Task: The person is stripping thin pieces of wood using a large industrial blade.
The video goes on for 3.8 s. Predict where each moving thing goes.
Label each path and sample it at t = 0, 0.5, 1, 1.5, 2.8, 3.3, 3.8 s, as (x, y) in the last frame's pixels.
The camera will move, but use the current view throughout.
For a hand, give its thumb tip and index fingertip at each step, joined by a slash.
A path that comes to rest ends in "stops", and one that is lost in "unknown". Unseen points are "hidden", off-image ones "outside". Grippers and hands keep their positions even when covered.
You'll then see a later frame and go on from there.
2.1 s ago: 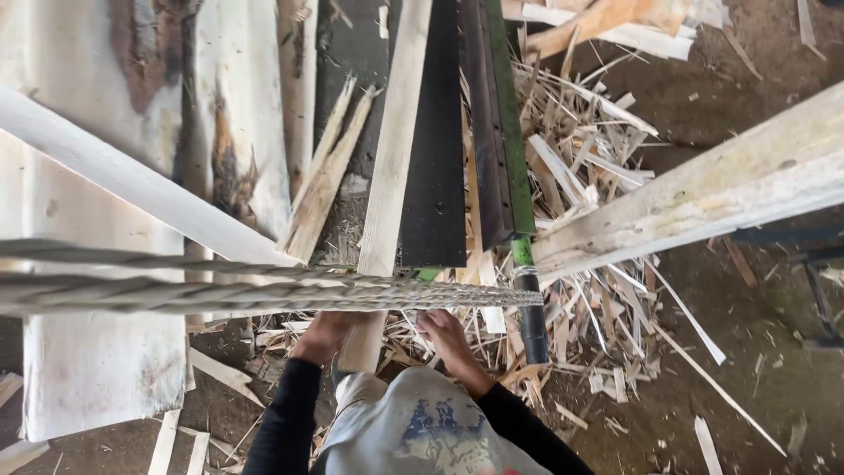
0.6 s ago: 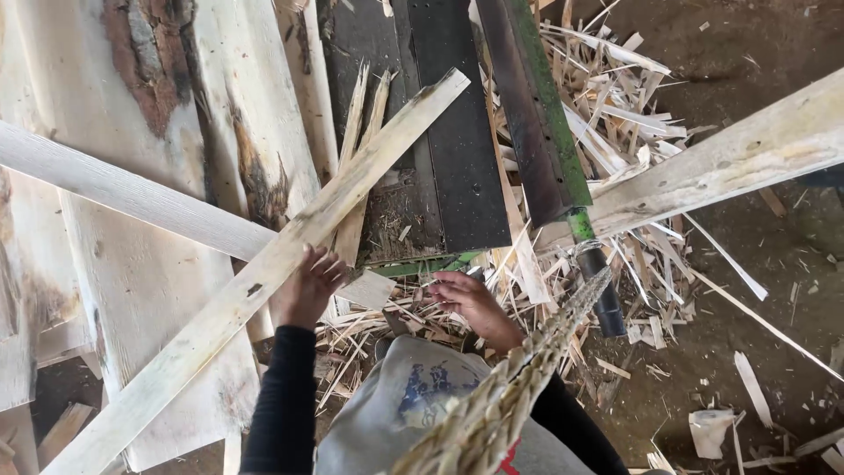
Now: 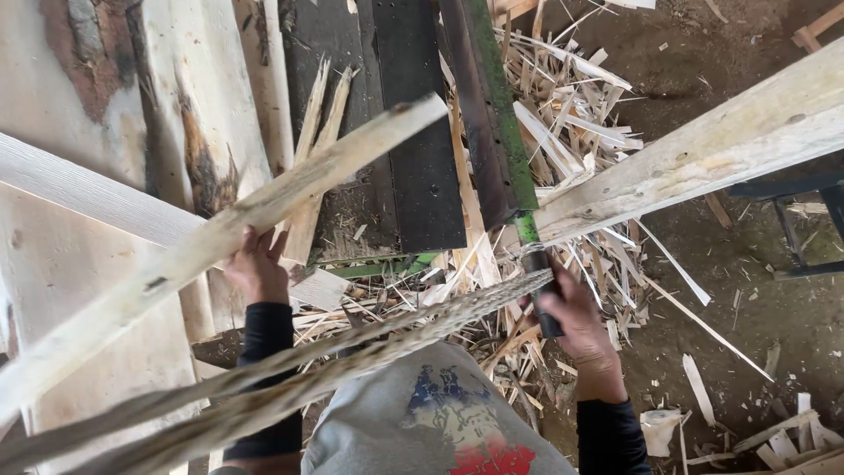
long knotty wood strip: (204, 247) (233, 186) (244, 210) (168, 213) (148, 255) (150, 242) (142, 240)
long smooth pale wood strip: (92, 191) (92, 191) (92, 191) (92, 191) (92, 191) (92, 191) (169, 180)
splintered wood scraps: (316, 145) (316, 145) (316, 145) (316, 145) (287, 161) outside hidden
green lever cutting blade: (488, 112) (488, 129) (504, 135) (468, 102) (170, 137) stops
left hand: (245, 228)/(244, 222) (276, 190)/(270, 185) (283, 208)/(280, 203) (276, 220)/(275, 208) (265, 300)/(268, 296) (261, 290)/(262, 281) (265, 295)/(268, 289)
right hand: (564, 286)/(543, 250) (508, 295)/(523, 252) (522, 290)/(531, 257) (523, 272)/(520, 263) (312, 223)/(336, 193) (363, 63)/(361, 32) (359, 274)/(363, 242)

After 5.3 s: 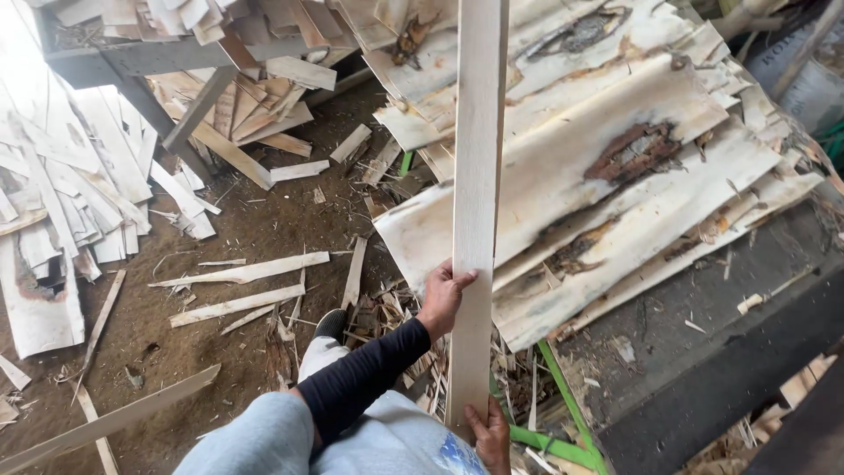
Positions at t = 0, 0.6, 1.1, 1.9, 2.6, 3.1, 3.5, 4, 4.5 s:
long smooth pale wood strip: (477, 172) outside stops
wide veneer sheet with bark patches: (561, 172) (561, 172) (572, 198) (565, 197) (516, 122) (517, 155) (518, 156) (514, 119) (506, 118)
left hand: (476, 273)/(477, 264) (290, 137)/(255, 103) (404, 278)/(417, 233) (416, 265)/(423, 238) (380, 189)/(401, 199) (349, 183)/(345, 181) (350, 183)/(347, 160) (393, 231)/(408, 208) (362, 186)/(362, 196)
right hand: (469, 407)/(474, 390) (314, 125)/(326, 77) (460, 317)/(496, 311) (463, 286)/(469, 285) (411, 205)/(459, 191) (478, 313)/(496, 319) (461, 312)/(482, 320) (433, 207)/(438, 207) (519, 261)/(556, 275)

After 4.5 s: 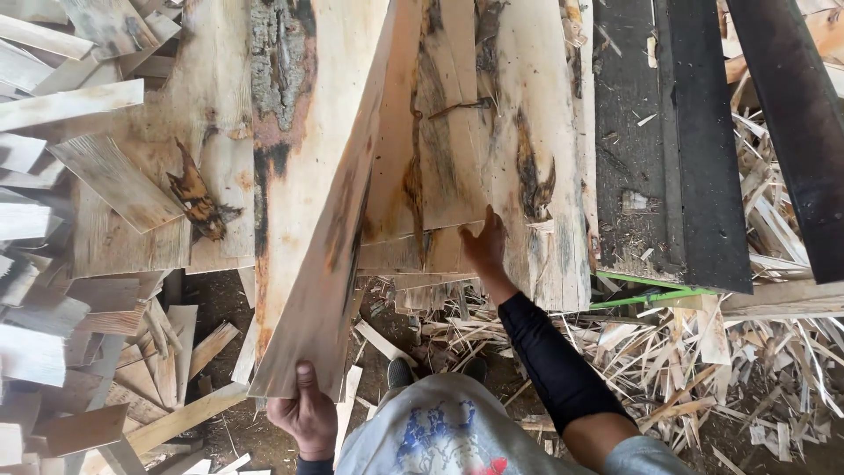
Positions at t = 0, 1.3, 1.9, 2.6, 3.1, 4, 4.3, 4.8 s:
wide veneer sheet with bark patches: (323, 185) (359, 161) (367, 166) (509, 171) (544, 201) (607, 192) (614, 198) (592, 204)
left hand: (302, 367)/(311, 371) (308, 333)/(255, 315) (318, 362)/(316, 362) (393, 370)/(388, 370) (425, 345)/(422, 344) (501, 335)/(511, 325) (497, 378)/(500, 368) (482, 424)/(483, 407)
right hand: (459, 229)/(490, 203) (468, 283)/(470, 279) (473, 281)/(500, 266) (606, 328)/(622, 325) (639, 362)/(644, 351) (682, 358)/(672, 343) (690, 350)/(699, 336) (673, 354)/(672, 329)

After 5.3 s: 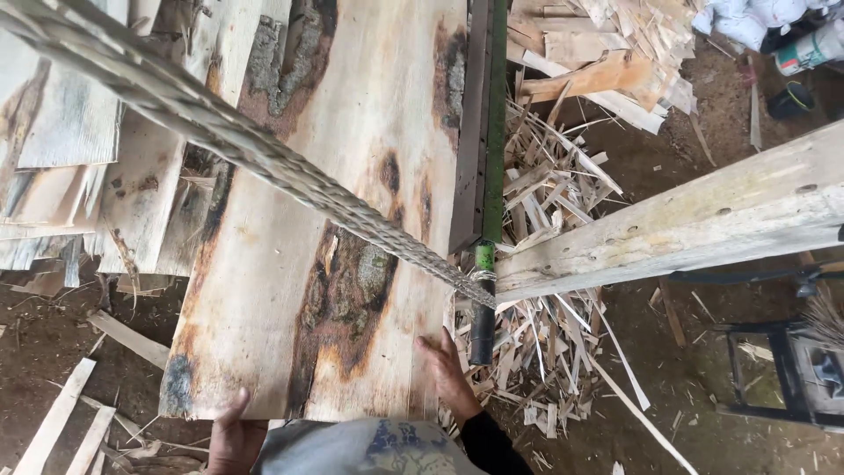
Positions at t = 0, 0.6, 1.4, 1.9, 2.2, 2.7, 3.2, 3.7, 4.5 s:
wide veneer sheet with bark patches: (343, 191) (359, 172) (346, 170) (344, 155) (356, 155) (355, 170) (351, 163) (351, 145) (358, 135)
left hand: (239, 389)/(251, 378) (281, 357)/(282, 342) (255, 349)/(248, 332) (239, 352)/(234, 339) (253, 344)/(247, 333) (276, 356)/(277, 342) (274, 367)/(282, 345) (278, 323)/(283, 311) (296, 295)/(295, 291)
right hand: (418, 337)/(439, 325) (444, 306)/(449, 300) (437, 326)/(437, 320) (428, 324)/(434, 312) (428, 322)/(435, 309) (472, 315)/(466, 312) (458, 324)/(468, 303) (455, 323)/(471, 309) (458, 306)/(482, 269)

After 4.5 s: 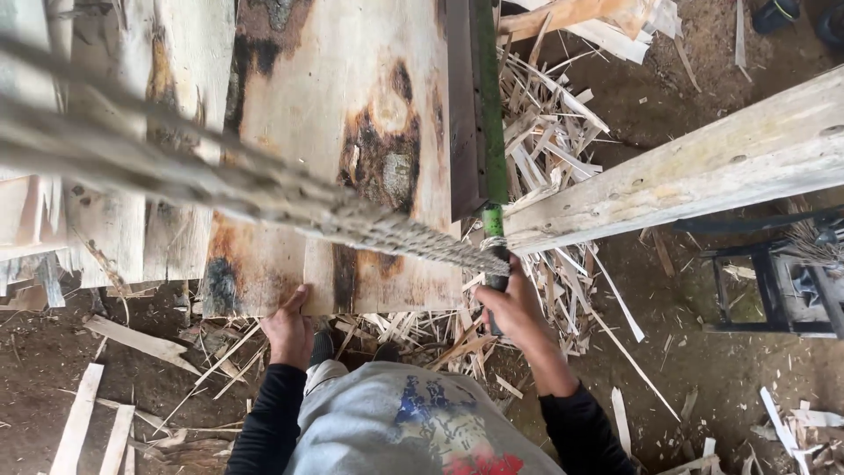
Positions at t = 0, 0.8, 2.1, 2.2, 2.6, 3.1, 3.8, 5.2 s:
green lever cutting blade: (475, 99) (474, 104) (462, 108) (463, 107) (467, 86) (469, 80) (479, 84) (496, 82)
wide veneer sheet with bark patches: (350, 112) (355, 82) (339, 75) (340, 78) (340, 106) (353, 129) (362, 125) (345, 117)
left hand: (302, 288)/(300, 284) (305, 255)/(315, 247) (301, 233)/(309, 240) (303, 236)/(309, 239) (302, 275)/(311, 273) (224, 339)/(247, 337) (264, 277)/(267, 256) (235, 262)/(237, 248)
right hand: (475, 291)/(495, 250) (470, 305)/(487, 267) (453, 296)/(472, 266) (459, 294)/(475, 267) (465, 285)/(474, 265) (477, 280)/(476, 269) (479, 292)/(488, 262) (483, 299)/(493, 258)

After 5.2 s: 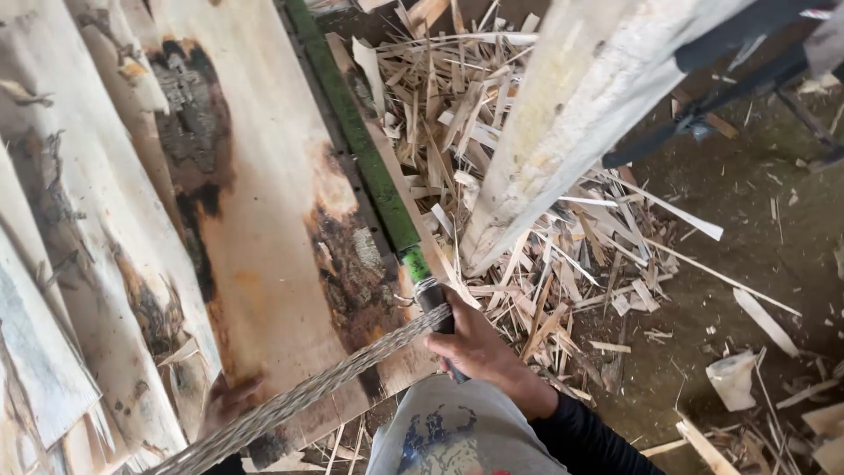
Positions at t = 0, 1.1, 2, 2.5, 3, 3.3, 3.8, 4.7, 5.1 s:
green lever cutting blade: (350, 125) (370, 144) (204, 201) (292, 191) (201, 212) (164, 217) (217, 267) (217, 267) (167, 232)
wide veneer sheet with bark patches: (283, 211) (301, 209) (297, 191) (299, 196) (277, 192) (298, 208) (318, 257) (299, 238) (296, 232)
left hand: (259, 382)/(256, 369) (281, 369)/(278, 351) (275, 313)/(273, 293) (286, 307)/(285, 296) (273, 317)/(265, 289) (285, 358)/(280, 331) (292, 395)/(292, 377) (256, 390)/(268, 367) (298, 378)/(289, 349)
right hand: (426, 342)/(430, 288) (440, 339)/(447, 302) (445, 330)/(453, 297) (458, 332)/(468, 297) (445, 330)/(446, 303) (436, 325)/(437, 289) (478, 286)/(473, 285) (436, 361)/(448, 360) (452, 281)/(437, 281)

